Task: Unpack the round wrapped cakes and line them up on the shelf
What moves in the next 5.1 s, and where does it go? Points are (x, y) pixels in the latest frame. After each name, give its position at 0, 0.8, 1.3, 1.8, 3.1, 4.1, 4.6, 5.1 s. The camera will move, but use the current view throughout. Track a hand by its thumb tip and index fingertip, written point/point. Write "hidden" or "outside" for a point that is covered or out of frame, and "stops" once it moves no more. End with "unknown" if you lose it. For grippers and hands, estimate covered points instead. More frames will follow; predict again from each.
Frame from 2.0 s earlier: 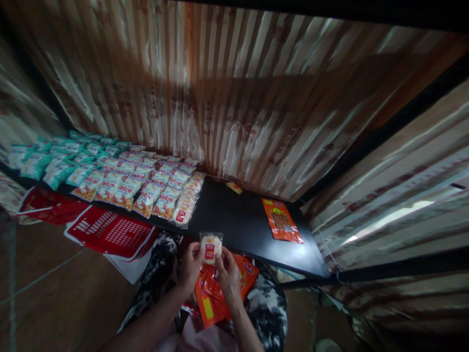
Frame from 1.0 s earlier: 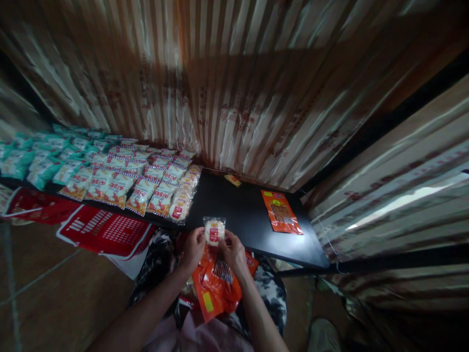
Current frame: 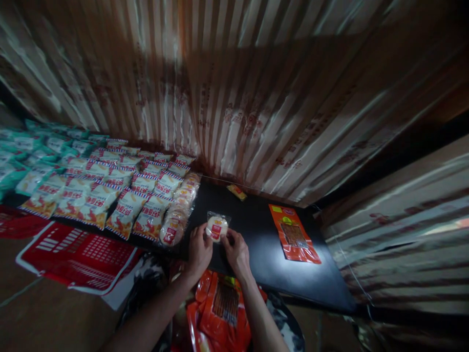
round wrapped cake with red label: (217, 227) (214, 221) (215, 215) (215, 202) (209, 185) stops
left hand: (207, 237)/(209, 225) (208, 230)/(207, 218) (209, 225)/(206, 214) (212, 214)/(213, 207) (214, 202)/(212, 197) (213, 205)/(213, 198) stops
right hand: (224, 235)/(223, 232) (220, 228)/(220, 224) (219, 225)/(221, 220) (218, 210)/(221, 206) (214, 191)/(218, 187) (214, 188)/(215, 185) stops

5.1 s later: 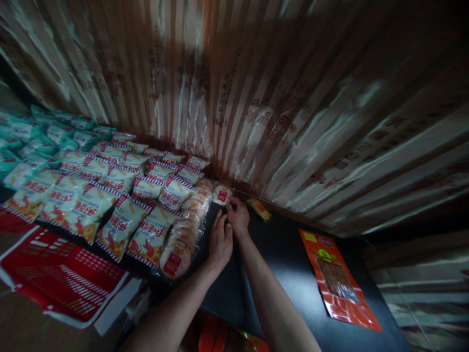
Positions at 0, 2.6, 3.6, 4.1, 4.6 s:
left hand: (227, 225)/(227, 215) (185, 332)/(192, 332) unknown

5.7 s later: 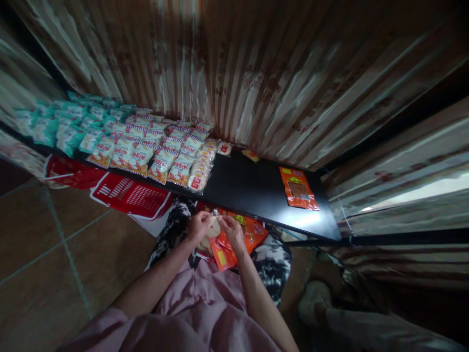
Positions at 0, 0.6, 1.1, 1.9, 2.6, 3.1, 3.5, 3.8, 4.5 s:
round wrapped cake with red label: (213, 227) (213, 218) (213, 212) (212, 213) (213, 210) (210, 211) (213, 211) (216, 205) (218, 207)
left hand: (210, 219)/(210, 216) (208, 211)/(207, 210) (210, 215)/(207, 207) unknown
right hand: (219, 218)/(217, 221) (221, 215)/(219, 217) (218, 214)/(213, 215) (217, 217)/(214, 212) (215, 217)/(222, 207) (219, 213)/(227, 205) (225, 209)/(226, 207) (222, 210)/(221, 206) (226, 209)/(230, 205)

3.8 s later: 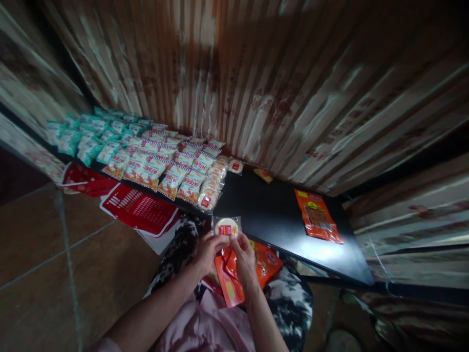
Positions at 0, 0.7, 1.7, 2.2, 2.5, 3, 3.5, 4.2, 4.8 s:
round wrapped cake with red label: (226, 230) (228, 232) (231, 226) (231, 226) (234, 223) (239, 212) (241, 201) (240, 182) (238, 172)
left hand: (226, 238)/(225, 233) (222, 228)/(223, 228) (227, 231)/(225, 229) (225, 229)/(222, 228) (226, 228)/(224, 223) (230, 230)/(229, 214) (237, 221)/(241, 208) (242, 194)/(244, 186) (244, 186)/(243, 180)
right hand: (233, 237)/(232, 231) (237, 235)/(241, 229) (238, 235)/(238, 233) (238, 232)/(237, 231) (239, 229)/(240, 228) (245, 220)/(245, 218) (247, 208)/(246, 209) (246, 188)/(247, 189) (244, 177)/(245, 179)

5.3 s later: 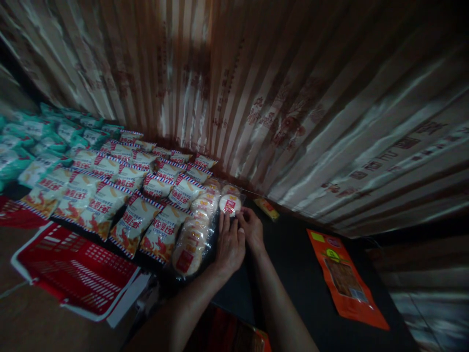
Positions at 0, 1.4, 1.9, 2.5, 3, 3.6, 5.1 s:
left hand: (239, 229)/(237, 219) (239, 232)/(237, 221) (242, 253)/(243, 240) (198, 266)/(206, 246) (210, 295)/(211, 266) (179, 266)/(175, 242) (190, 255)/(179, 229)
right hand: (238, 211)/(238, 210) (239, 212)/(241, 205) (242, 228)/(241, 222) (221, 230)/(222, 218) (223, 270)/(220, 250) (203, 230)/(205, 208) (184, 187)/(191, 176)

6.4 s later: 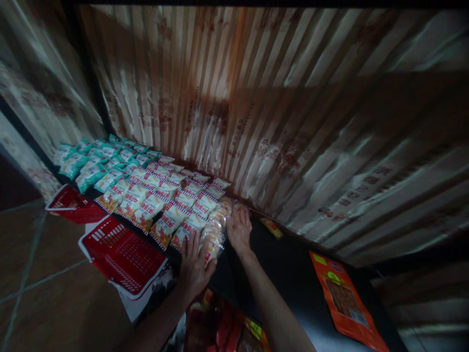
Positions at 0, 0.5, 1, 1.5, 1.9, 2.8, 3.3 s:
left hand: (211, 257)/(209, 237) (204, 254)/(204, 237) (204, 253)/(204, 236) (200, 252)/(197, 233) (195, 255)/(193, 235) (164, 232)/(151, 217) (164, 230)/(154, 215)
right hand: (230, 216)/(234, 207) (205, 212)/(207, 203) (218, 225)/(219, 215) (205, 257)/(210, 240) stops

